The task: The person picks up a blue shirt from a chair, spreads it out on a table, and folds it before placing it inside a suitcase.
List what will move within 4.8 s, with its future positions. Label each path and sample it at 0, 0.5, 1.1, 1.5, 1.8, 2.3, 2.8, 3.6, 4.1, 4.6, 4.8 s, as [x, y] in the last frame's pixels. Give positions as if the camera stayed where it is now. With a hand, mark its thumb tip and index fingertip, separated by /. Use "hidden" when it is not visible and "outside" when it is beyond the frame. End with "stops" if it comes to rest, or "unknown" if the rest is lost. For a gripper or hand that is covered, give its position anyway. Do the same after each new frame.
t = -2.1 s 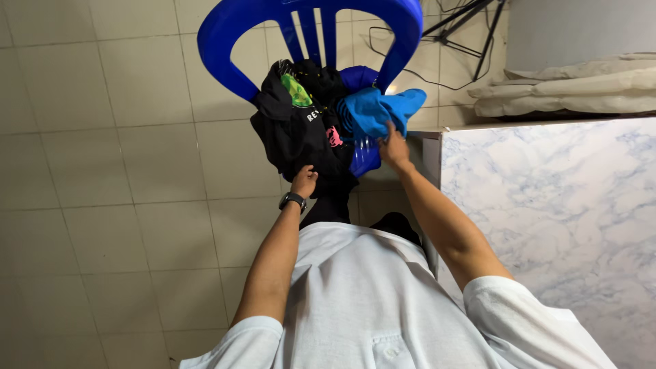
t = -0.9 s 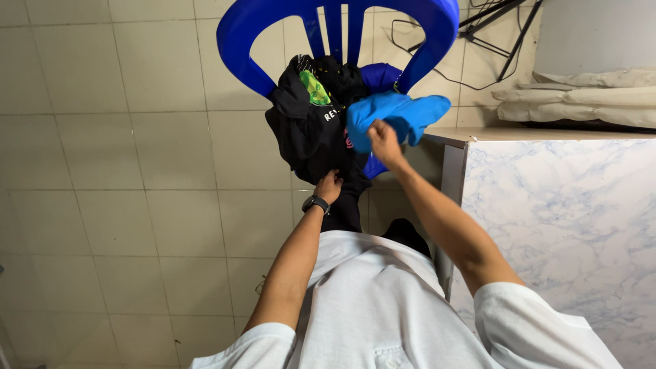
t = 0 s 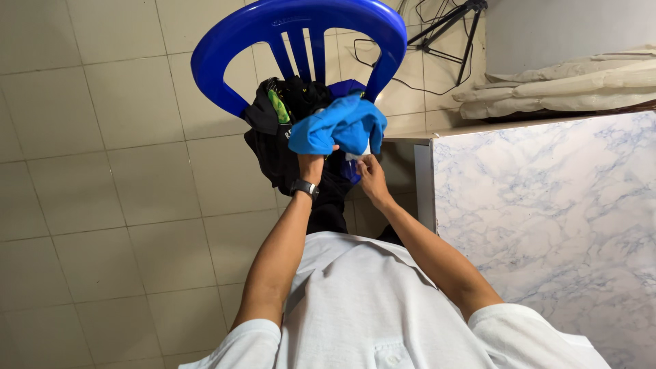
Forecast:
blue T-shirt with black print: [340, 125] [324, 116] [308, 112] [364, 138] [410, 119] [571, 84] [539, 57] [519, 78] [543, 136] [527, 144] [533, 144]
left hand: [334, 142]/[324, 136] [297, 113]/[305, 138] [318, 112]/[326, 108] [414, 150]/[415, 143] [381, 103]/[385, 93] [501, 138]/[517, 108] [470, 121]/[489, 89] [503, 139]/[508, 134] [503, 114]/[508, 94] [493, 76]/[501, 44] [485, 61]/[501, 36]
right hand: [360, 159]/[357, 161] [353, 161]/[361, 140] [349, 157]/[374, 122] [411, 137]/[413, 122] [444, 104]/[432, 92] [651, 52]/[636, 34] [565, 115]/[556, 111] [514, 134]/[518, 120] [608, 164]/[606, 164] [570, 180]/[573, 183] [591, 189]/[596, 191]

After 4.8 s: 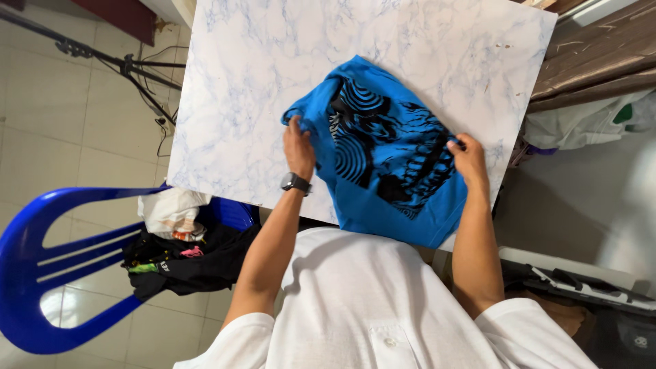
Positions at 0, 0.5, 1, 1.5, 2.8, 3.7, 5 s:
blue T-shirt with black print: [384, 152] [401, 136] [406, 138] [383, 156] [422, 32] [386, 74] [377, 104]
left hand: [305, 134]/[298, 117] [296, 116]/[286, 109] [337, 163]/[337, 156] [321, 160]/[311, 166] [302, 11]/outside [327, 115]/[324, 107] [320, 182]/[306, 180]
right hand: [448, 144]/[453, 141] [458, 128]/[469, 120] [395, 188]/[404, 166] [400, 181]/[402, 186] [524, 93]/[529, 86] [410, 136]/[411, 117] [403, 185]/[412, 194]

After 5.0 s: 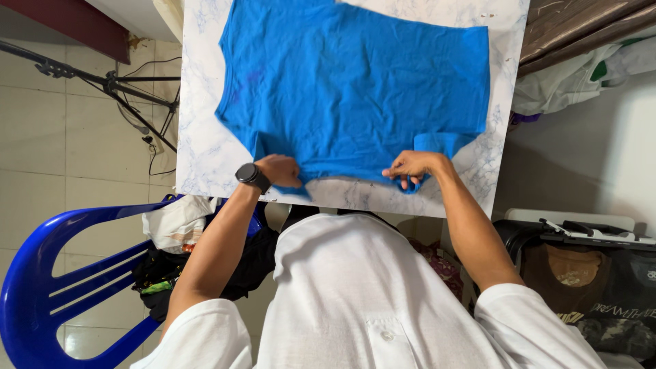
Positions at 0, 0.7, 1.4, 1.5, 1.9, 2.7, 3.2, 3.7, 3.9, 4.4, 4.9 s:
blue T-shirt with black print: [351, 94] [350, 106] [348, 113] [348, 114] [350, 114] [340, 118] [339, 119] [346, 130] [347, 130] [346, 138] [348, 142]
left hand: [301, 181]/[288, 181] [303, 138]/[301, 117] [302, 149]/[292, 128] [302, 152]/[292, 131] [300, 149]/[291, 131] [280, 47]/[301, 13] [286, 23]/[290, 17] [256, 82]/[261, 71] [250, 89]/[259, 77] [241, 126]/[250, 113] [250, 97]/[238, 97]
right hand: [386, 173]/[398, 180] [419, 156]/[422, 143] [425, 157]/[435, 147] [401, 146]/[414, 132] [392, 119]/[404, 103] [416, 57]/[422, 30] [428, 54]/[431, 42] [447, 96]/[454, 75] [462, 94]/[469, 76] [461, 137]/[464, 114] [488, 129]/[490, 129]

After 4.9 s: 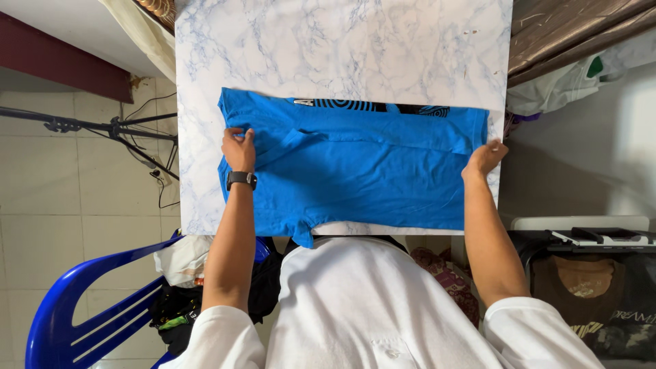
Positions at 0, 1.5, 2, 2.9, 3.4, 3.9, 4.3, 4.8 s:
left hand: [250, 130]/[239, 132] [259, 148]/[229, 138] [260, 167]/[232, 152] [224, 100]/[223, 106] [270, 108]/[259, 93] [304, 120]/[298, 99] stops
right hand: [493, 138]/[494, 138] [469, 142]/[475, 142] [471, 140]/[476, 141] [478, 109]/[482, 115] [426, 102]/[438, 91] [329, 121]/[332, 98] [379, 115]/[387, 93] [450, 113]/[465, 98]

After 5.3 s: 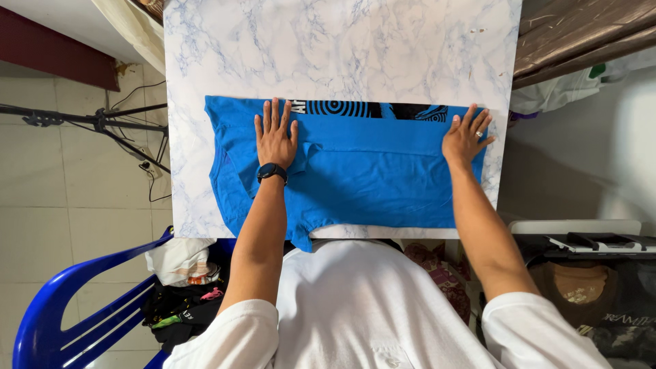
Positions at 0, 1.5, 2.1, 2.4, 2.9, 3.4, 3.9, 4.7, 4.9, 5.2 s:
blue T-shirt with black print: [344, 164] [344, 164] [344, 164] [337, 151] [330, 139] stops
right hand: [455, 117]/[473, 104] [371, 126]/[384, 107] [372, 124]/[385, 105] [369, 111]/[381, 91] [349, 98]/[362, 76] [324, 99]/[325, 76] [430, 88]/[444, 70] [447, 102]/[462, 88] [446, 104]/[461, 90] [381, 100]/[396, 80]

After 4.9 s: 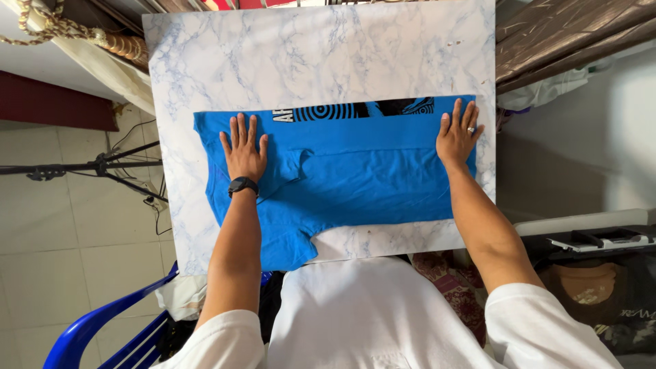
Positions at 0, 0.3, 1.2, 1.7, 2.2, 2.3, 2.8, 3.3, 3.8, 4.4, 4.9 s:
right hand: [446, 116]/[459, 100] [381, 119]/[393, 100] [388, 123]/[395, 103] [383, 111]/[408, 97] [329, 134]/[331, 112] [347, 129]/[350, 108] [427, 113]/[439, 96] [314, 137]/[320, 114] [392, 129]/[398, 108] [385, 112]/[405, 96] [318, 142]/[316, 120]

